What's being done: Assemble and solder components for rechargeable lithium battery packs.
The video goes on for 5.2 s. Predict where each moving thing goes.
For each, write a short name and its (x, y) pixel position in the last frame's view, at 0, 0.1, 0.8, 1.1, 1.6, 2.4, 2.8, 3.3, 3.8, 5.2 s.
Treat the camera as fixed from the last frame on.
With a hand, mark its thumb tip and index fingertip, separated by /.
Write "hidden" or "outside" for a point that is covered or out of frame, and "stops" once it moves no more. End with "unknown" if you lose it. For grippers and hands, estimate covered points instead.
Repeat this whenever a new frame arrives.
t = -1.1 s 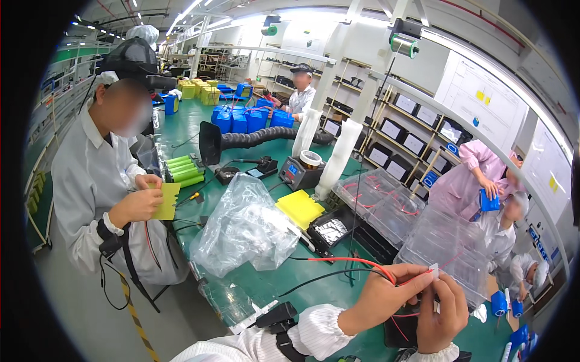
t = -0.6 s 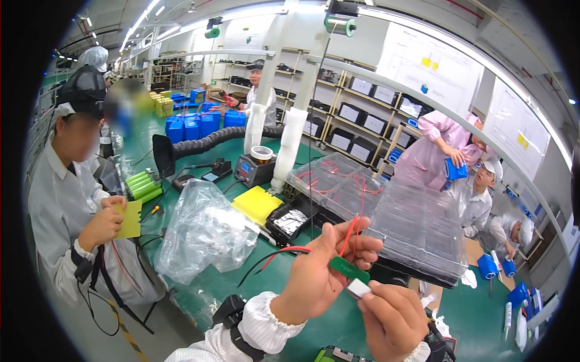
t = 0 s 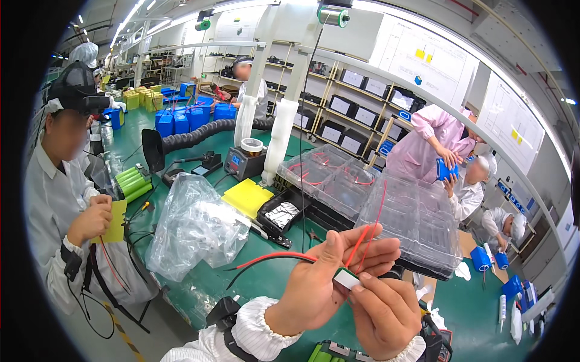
green circuit board with red and black wires: (351, 277) (351, 279) (348, 276) (346, 276) (353, 280) (394, 313) (399, 310) (396, 313) (397, 299) (399, 308)
white adhesive pad strip: (350, 281) (350, 282) (348, 278) (346, 278) (352, 283) (392, 315) (398, 312) (397, 306) (397, 301) hidden
left hand: (327, 226)/(378, 228) (327, 227)/(379, 228) (323, 225)/(375, 225) (320, 223)/(373, 225) (319, 229)/(375, 227) (380, 294)/(403, 281) (390, 303)/(386, 300) (391, 316)/(391, 305) (380, 282)/(389, 288) (391, 311)/(390, 309)
right hand: (358, 294)/(364, 289) (359, 293)/(365, 290) (358, 293)/(363, 286) (356, 294)/(357, 284) (359, 298)/(361, 290) (389, 323)/(395, 322) (399, 317)/(405, 324) (403, 318)/(404, 318) (407, 308)/(395, 311) (387, 313)/(400, 310)

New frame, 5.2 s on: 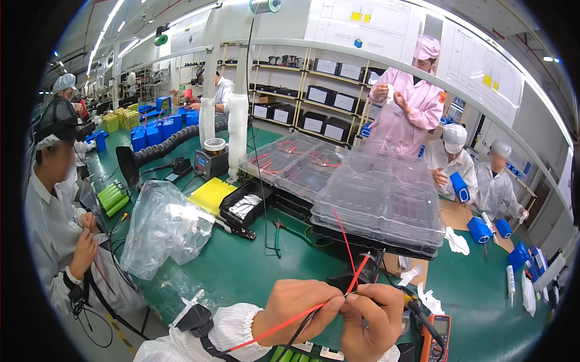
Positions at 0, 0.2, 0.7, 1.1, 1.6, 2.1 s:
left hand: (340, 299)/(338, 297) (342, 300)/(339, 298) (347, 299)/(337, 292) (361, 304)/(346, 302) (368, 307)/(351, 302) (362, 313)/(342, 308)
right hand: (338, 303)/(349, 299) (341, 304)/(351, 299) (350, 301)/(353, 292) (363, 299)/(365, 288) (370, 297)/(375, 286) (359, 304)/(365, 293)

